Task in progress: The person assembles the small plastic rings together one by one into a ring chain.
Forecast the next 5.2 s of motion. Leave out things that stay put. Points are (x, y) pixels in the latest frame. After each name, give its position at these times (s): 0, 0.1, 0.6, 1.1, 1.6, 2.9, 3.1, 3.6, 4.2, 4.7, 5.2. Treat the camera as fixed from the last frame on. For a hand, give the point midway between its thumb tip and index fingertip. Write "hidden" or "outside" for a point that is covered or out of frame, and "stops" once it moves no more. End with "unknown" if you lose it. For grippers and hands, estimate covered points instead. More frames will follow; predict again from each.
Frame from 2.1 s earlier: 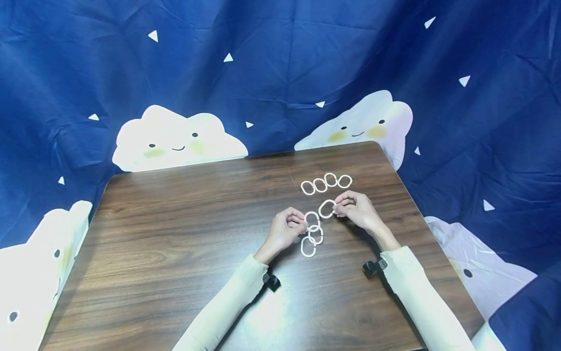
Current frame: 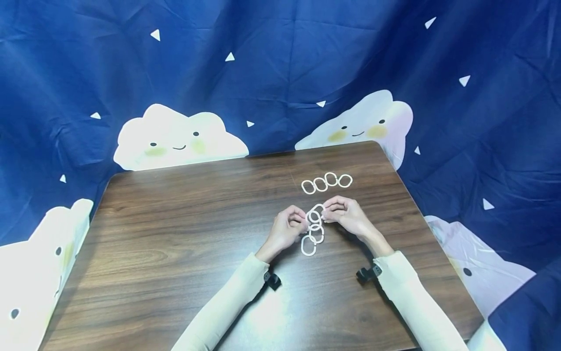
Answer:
right hand: (330, 211) (329, 211) (326, 211) (327, 211) (327, 211) (325, 204) (325, 205) (322, 207) (321, 208) (323, 205) (333, 200)

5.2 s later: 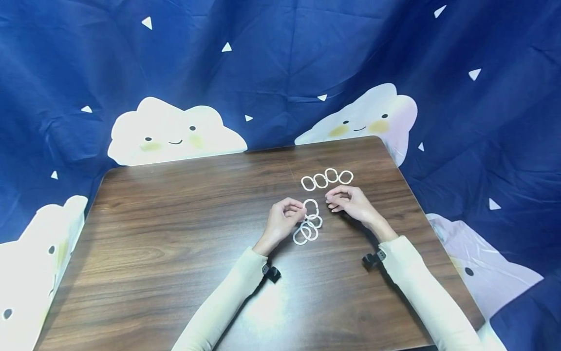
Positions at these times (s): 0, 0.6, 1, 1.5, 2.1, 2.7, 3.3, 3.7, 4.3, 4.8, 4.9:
white plastic ring: (346, 177) (346, 177) (345, 177) (346, 177) (345, 180) (340, 185) (332, 195) (328, 200) (324, 200) (320, 201) (319, 203)
right hand: (334, 197) (345, 187) (351, 179) (351, 175) (349, 178) (344, 183) (345, 189) (341, 194) (338, 195) (333, 196) (332, 197)

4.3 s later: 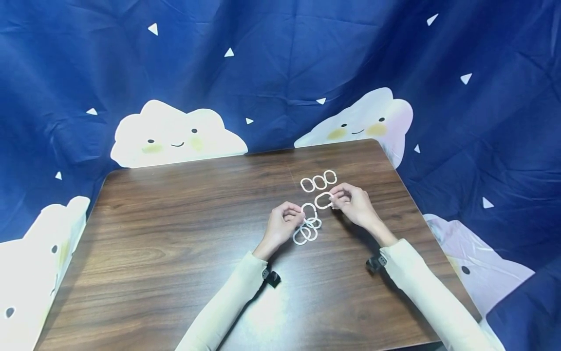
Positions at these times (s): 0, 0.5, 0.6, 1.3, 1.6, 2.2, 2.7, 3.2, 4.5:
white plastic ring: (323, 200) (320, 201) (319, 202) (315, 204) (315, 205) (313, 206) (315, 206) (316, 206) (311, 203)
right hand: (337, 196) (332, 197) (331, 198) (327, 200) (326, 201) (325, 202) (325, 203) (323, 202) (323, 196)

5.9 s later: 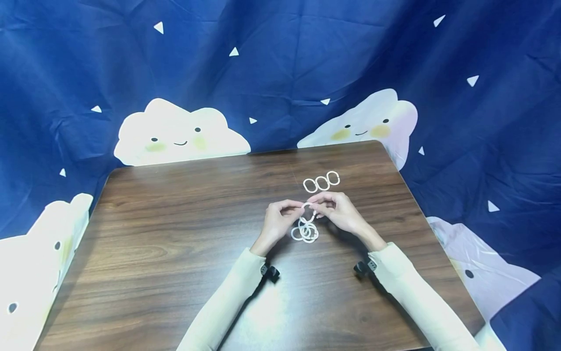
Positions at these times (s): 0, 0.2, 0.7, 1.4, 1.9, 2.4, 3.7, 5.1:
white plastic ring: (333, 177) (333, 177) (333, 177) (333, 177) (332, 177) (333, 177) (339, 179) (329, 193)
right hand: (316, 205) (316, 203) (328, 191) (339, 185) (341, 180) (339, 176) (345, 180) (341, 186)

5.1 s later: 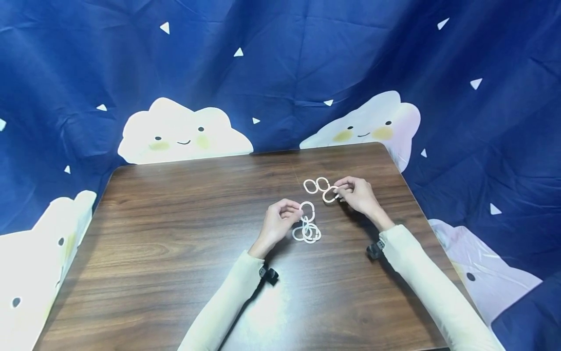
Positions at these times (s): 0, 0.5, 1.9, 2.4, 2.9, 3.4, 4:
white plastic ring: (331, 194) (324, 199) (315, 205) stops
right hand: (343, 187) (335, 193) (326, 201) (324, 202) (323, 204) (322, 201) (324, 197)

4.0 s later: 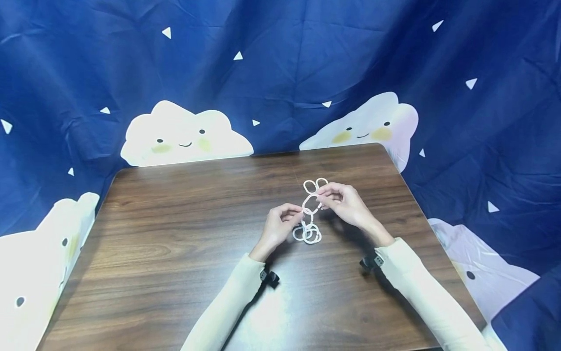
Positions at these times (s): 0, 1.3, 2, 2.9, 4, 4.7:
right hand: (323, 197) (317, 194) (317, 191) (330, 186) stops

